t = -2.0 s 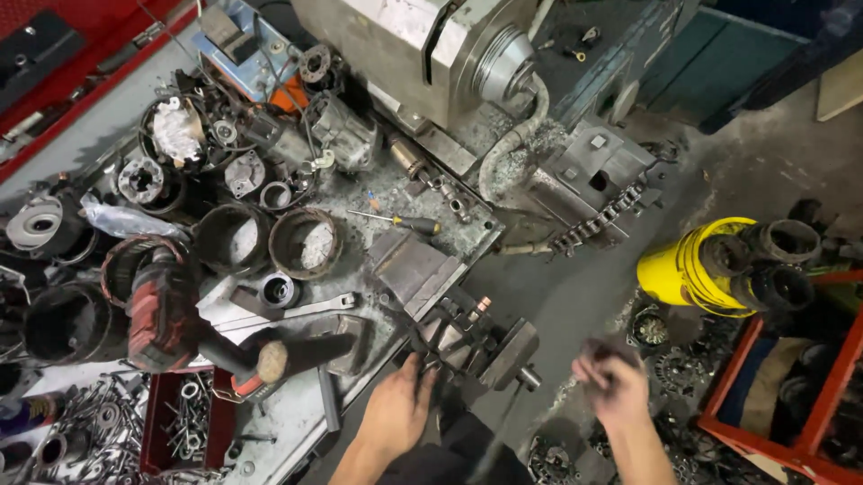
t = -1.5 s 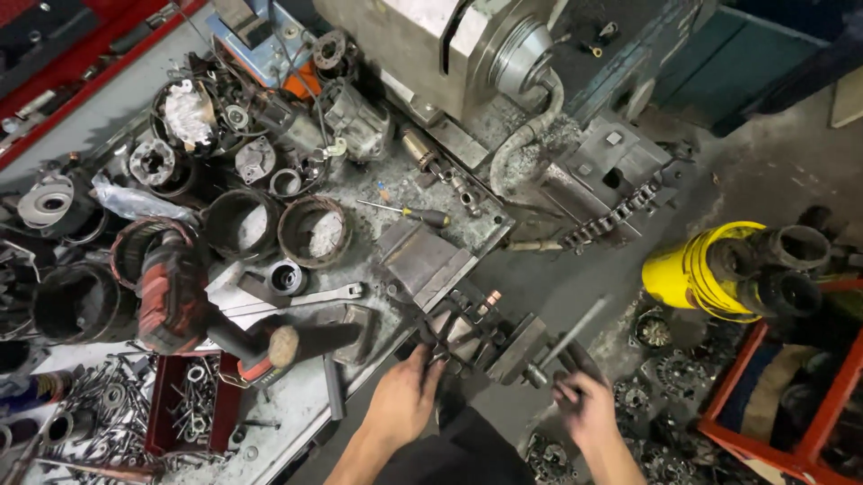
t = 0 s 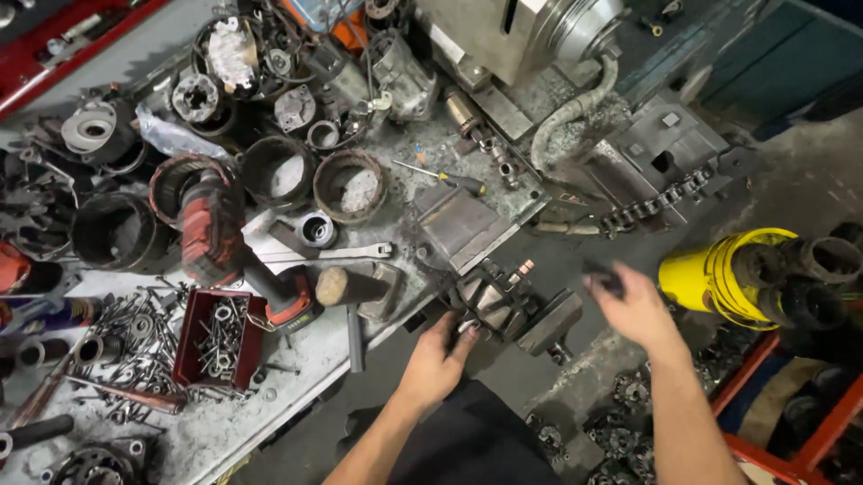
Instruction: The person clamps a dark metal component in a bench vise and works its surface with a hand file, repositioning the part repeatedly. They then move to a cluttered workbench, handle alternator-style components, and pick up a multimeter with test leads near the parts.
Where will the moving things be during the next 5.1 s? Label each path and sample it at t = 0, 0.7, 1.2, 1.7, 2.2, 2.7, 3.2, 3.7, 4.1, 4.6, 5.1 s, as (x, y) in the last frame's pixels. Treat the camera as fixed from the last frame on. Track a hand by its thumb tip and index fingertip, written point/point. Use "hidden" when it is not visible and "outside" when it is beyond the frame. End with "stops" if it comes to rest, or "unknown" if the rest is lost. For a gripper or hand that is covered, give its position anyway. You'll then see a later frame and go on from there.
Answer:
alternator rotor with shaft: (488, 304) (460, 336) (366, 439) outside outside (329, 482) (429, 400) (384, 419) outside outside outside
small dark ring-shaped piece: (603, 283) (524, 296) (410, 378) (289, 476) (297, 474) (387, 426) (488, 361) (442, 371) (361, 430) outside hidden
left hand: (473, 333)/(467, 319) (444, 366)/(450, 371) (352, 457)/outside outside outside outside (410, 431)/(419, 404) (371, 445)/(382, 424) outside outside outside
right hand: (593, 287)/(589, 279) (500, 312)/(499, 293) (407, 376)/(392, 393) outside outside (403, 400)/(374, 429) (510, 350)/(463, 358) (419, 392)/(423, 386) outside outside outside

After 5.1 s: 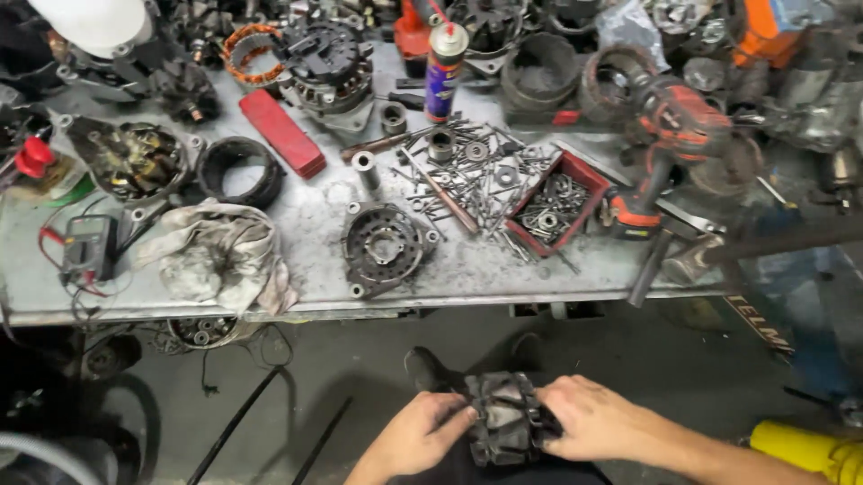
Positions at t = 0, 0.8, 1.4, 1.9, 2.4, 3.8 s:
alternator rotor with shaft: (506, 419) (415, 271) (385, 248) (385, 251) (375, 252) (282, 231)
dirty white rag: (216, 256) (216, 256) (216, 256) (216, 256) (216, 256) (295, 281)
left hand: (471, 414)/(465, 428) (377, 256)/(374, 262) (353, 233)/(348, 227) (351, 237)/(347, 225) (345, 248)/(338, 232) (266, 321)/(215, 261)
right hand: (551, 440)/(536, 403) (443, 303)/(444, 287) (412, 268)/(422, 251) (413, 264)/(424, 245) (416, 258)/(428, 228) (335, 299)/(333, 280)

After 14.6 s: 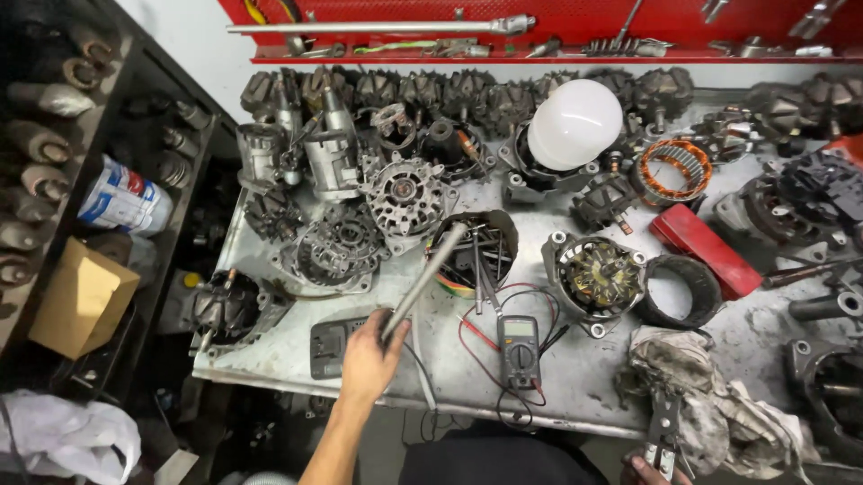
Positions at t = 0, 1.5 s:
red-handled pliers: (662, 438) (660, 472)
long grey metal file: (422, 283) (643, 445)
left hand: (407, 326)/(392, 315) (493, 300)/(473, 299)
right hand: (638, 462)/(638, 454) (652, 474)/(644, 457)

